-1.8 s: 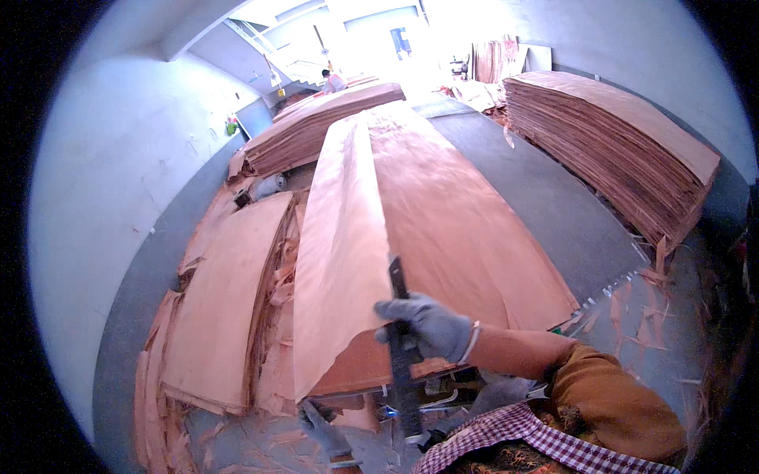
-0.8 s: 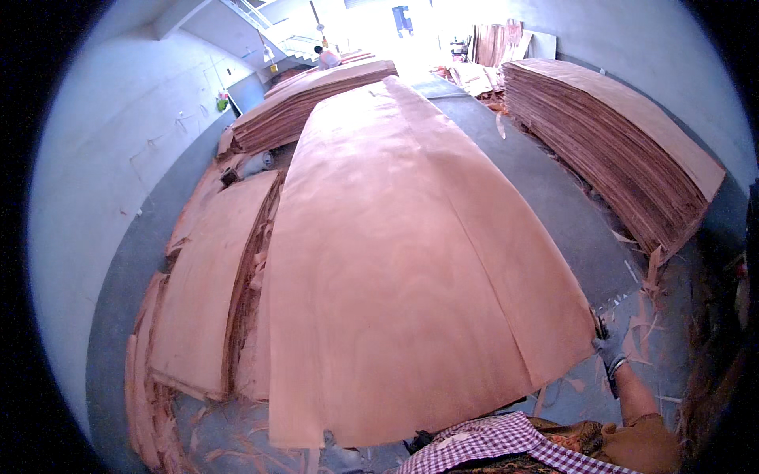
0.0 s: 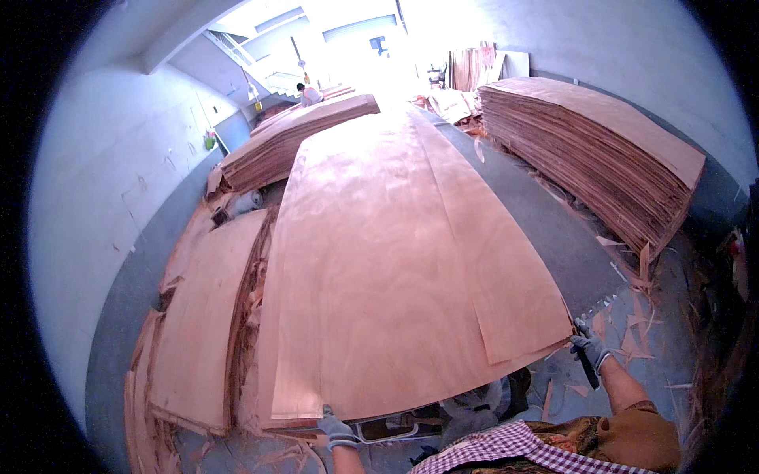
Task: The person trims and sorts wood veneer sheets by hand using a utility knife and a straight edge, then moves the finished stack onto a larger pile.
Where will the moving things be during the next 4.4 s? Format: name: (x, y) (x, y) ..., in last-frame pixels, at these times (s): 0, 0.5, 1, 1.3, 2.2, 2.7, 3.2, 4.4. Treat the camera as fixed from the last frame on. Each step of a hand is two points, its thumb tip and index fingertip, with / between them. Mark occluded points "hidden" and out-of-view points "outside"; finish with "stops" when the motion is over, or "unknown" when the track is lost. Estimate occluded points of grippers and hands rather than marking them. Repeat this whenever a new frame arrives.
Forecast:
large veneer sheet: (391, 243) (399, 242) (414, 253) (373, 267) (368, 280) (362, 266) (355, 271) (348, 274)
black utility knife: (585, 361) (591, 380) (577, 388) (535, 395) (535, 409) (519, 384) (517, 393) (514, 394)
long blue rod: hidden (574, 335) (491, 237) (448, 243) (442, 249) (434, 243) (425, 250) (421, 252)
left hand: (323, 404)/(323, 402) (325, 401)/(326, 399) (316, 406)/(318, 402) (281, 394)/(277, 390) (288, 426)/(286, 421) (280, 400)/(278, 396) (280, 406)/(275, 402) (272, 413)/(273, 415)
right hand: (575, 339)/(573, 328) (575, 357)/(577, 360) (559, 365)/(559, 358) (519, 366)/(518, 364) (517, 380)/(518, 375) (503, 357)/(507, 355) (497, 366)/(501, 363) (491, 366)/(496, 363)

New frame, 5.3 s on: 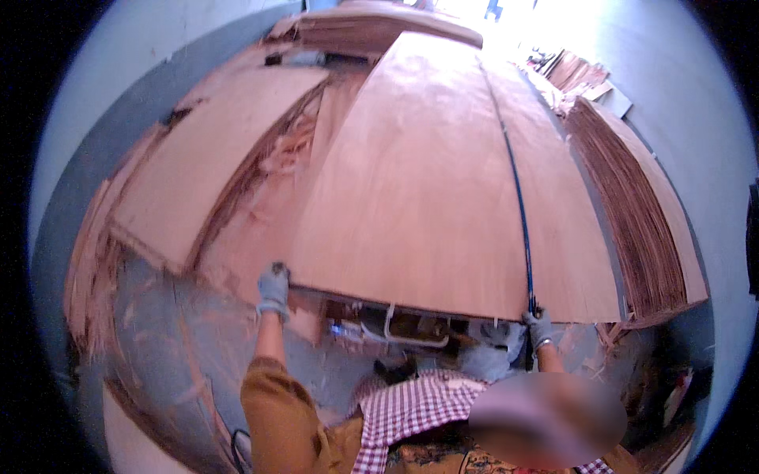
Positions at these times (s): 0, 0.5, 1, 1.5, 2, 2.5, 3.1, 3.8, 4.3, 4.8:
large veneer sheet: (439, 178) (425, 188) (459, 198) (483, 214) (494, 216) (454, 217) (451, 171) (480, 188) (475, 181) (452, 103)
black utility knife: (530, 347) (532, 345) (527, 352) (511, 349) (516, 343) (520, 349) (516, 345) (516, 349) (507, 340) hidden
long blue rod: (516, 178) (515, 185) (525, 209) (505, 201) (504, 196) (513, 222) (504, 191) (511, 195) (498, 184) (488, 157)
left hand: (284, 270)/(282, 266) (284, 270)/(281, 266) (285, 262)/(283, 262) (254, 260)/(253, 260) (258, 255)/(256, 256) (273, 265)/(273, 266) (269, 268)/(270, 268) (277, 266)/(277, 266) (264, 273)/(262, 272) (314, 451)/(312, 452)
right hand: (526, 313)/(532, 309) (525, 312)/(530, 309) (525, 315)/(530, 306) (508, 314)/(513, 311) (515, 304)/(516, 305) (517, 309)/(524, 305) (511, 308)/(516, 308) (515, 312)/(519, 311) (507, 302)/(514, 300) (496, 322)/(494, 320)

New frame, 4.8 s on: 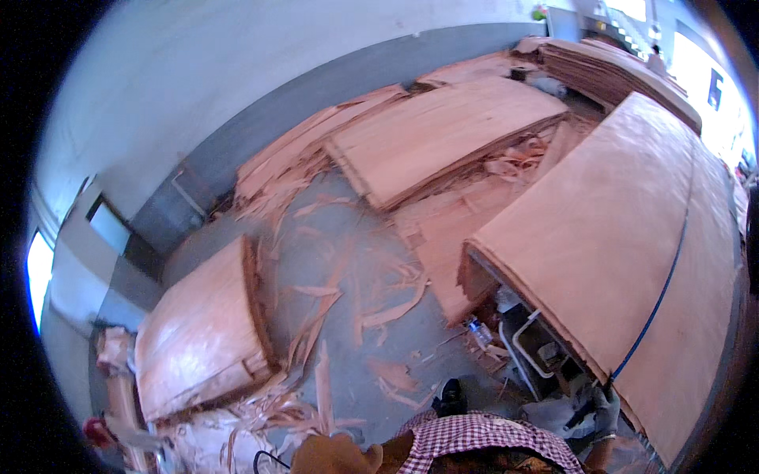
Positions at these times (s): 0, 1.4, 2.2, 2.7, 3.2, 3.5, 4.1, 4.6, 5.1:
black utility knife: hidden (338, 245) (346, 207) (309, 176) (318, 176) (318, 167) (317, 135) (305, 147) (313, 145)
left hand: (381, 389)/(378, 390) (303, 340)/(307, 336) (245, 262)/(248, 261) (257, 225)/(260, 227) (258, 206)/(259, 209) (261, 184)/(263, 186) (264, 173)/(266, 174) (266, 165)/(268, 166) (277, 156)/(276, 161)
right hand: (601, 388)/(600, 386) (334, 251)/(336, 257) (341, 214)/(342, 216) (306, 179)/(309, 181) (313, 178)/(318, 180) (316, 168)/(315, 171) (314, 137)/(316, 137) (302, 149)/(302, 150) (311, 145)/(312, 146)

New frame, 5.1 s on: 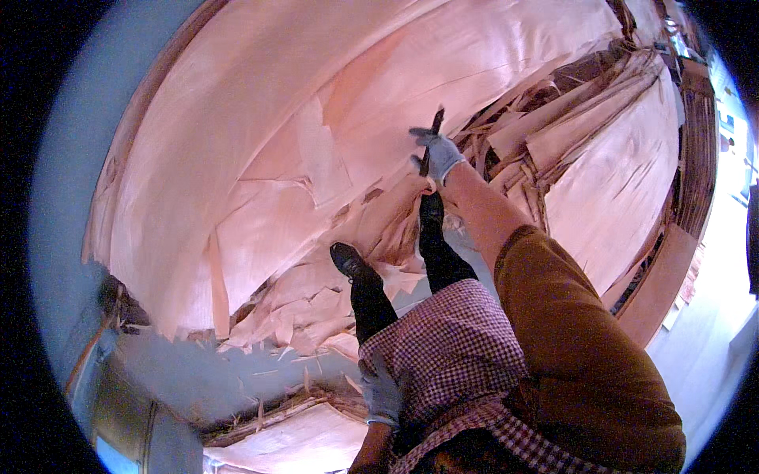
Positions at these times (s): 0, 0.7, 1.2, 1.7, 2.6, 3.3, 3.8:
black utility knife: (432, 140) (416, 113) (403, 104) (371, 132) (357, 49) (381, 81) (528, 75)
left hand: (409, 372)/(371, 352) (410, 371)/(376, 352) (411, 368)/(376, 352) (411, 369)/(378, 353) (407, 361)/(376, 348) (178, 235)/(182, 227) (148, 291)/(154, 270)
right hand: (420, 134)/(413, 132) (408, 94)/(405, 102) (390, 109)/(386, 106) (381, 137)/(381, 129) (368, 54)/(371, 44) (407, 87)/(399, 68) (506, 65)/(506, 74)

